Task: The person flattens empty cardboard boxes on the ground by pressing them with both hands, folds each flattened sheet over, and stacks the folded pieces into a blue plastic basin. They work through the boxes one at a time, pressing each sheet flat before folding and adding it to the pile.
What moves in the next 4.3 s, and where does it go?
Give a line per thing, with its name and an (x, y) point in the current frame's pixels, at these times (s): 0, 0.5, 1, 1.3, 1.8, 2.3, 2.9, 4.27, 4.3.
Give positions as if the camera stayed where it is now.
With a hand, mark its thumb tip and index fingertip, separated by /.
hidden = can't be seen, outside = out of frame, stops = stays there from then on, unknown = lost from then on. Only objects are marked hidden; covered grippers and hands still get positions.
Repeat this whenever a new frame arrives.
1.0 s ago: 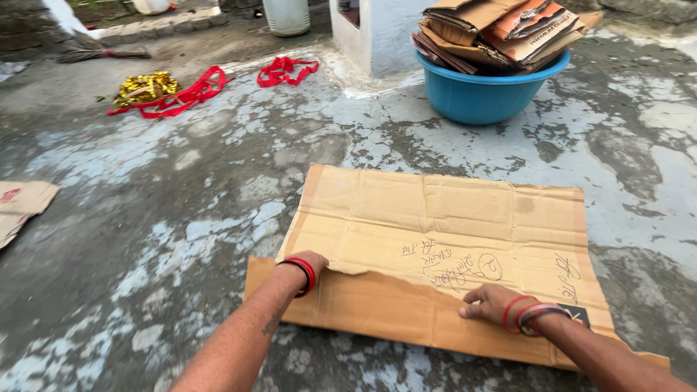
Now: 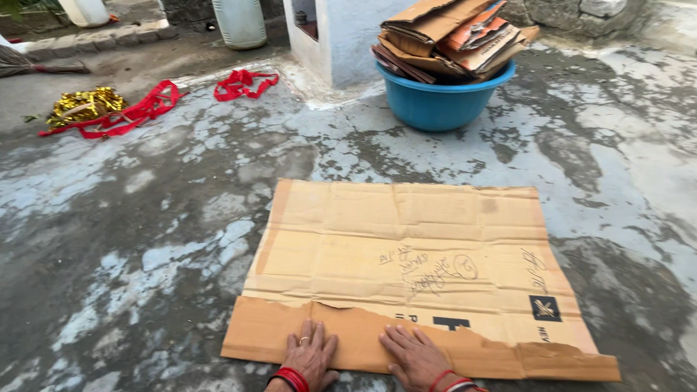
flattened brown cardboard box: (408, 278) (402, 275) (406, 271) (409, 268) (409, 250) (409, 251) (413, 268) (413, 268) (416, 273)
left hand: (336, 377)/(334, 334) (332, 358)/(341, 329) (337, 347)/(347, 322) (332, 344)/(347, 318) (339, 294)/(348, 286) (333, 287)/(339, 290) (345, 287)/(353, 268) (384, 326)/(377, 292) (384, 329)/(379, 295)
right hand: (389, 368)/(381, 333) (448, 370)/(429, 333) (454, 362)/(435, 326) (458, 351)/(436, 320) (461, 299)/(446, 289) (443, 285)/(466, 292) (436, 280)/(444, 265) (438, 325)/(430, 303) (430, 327)/(425, 307)

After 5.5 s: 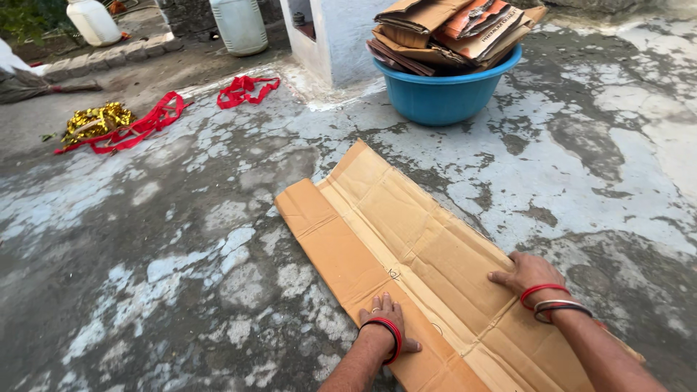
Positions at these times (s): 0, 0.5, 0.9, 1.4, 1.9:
flattened brown cardboard box: (425, 283) (387, 278) (381, 282) (382, 291) (385, 290)
left hand: (421, 351)/(394, 301) (408, 324)/(395, 299) (354, 271)/(337, 262) (369, 304)/(344, 266) (388, 325)/(361, 288)
right hand: (491, 277)/(511, 265) (436, 331)/(424, 293) (411, 348)/(411, 305) (375, 373)/(404, 320) (389, 376)/(399, 329)

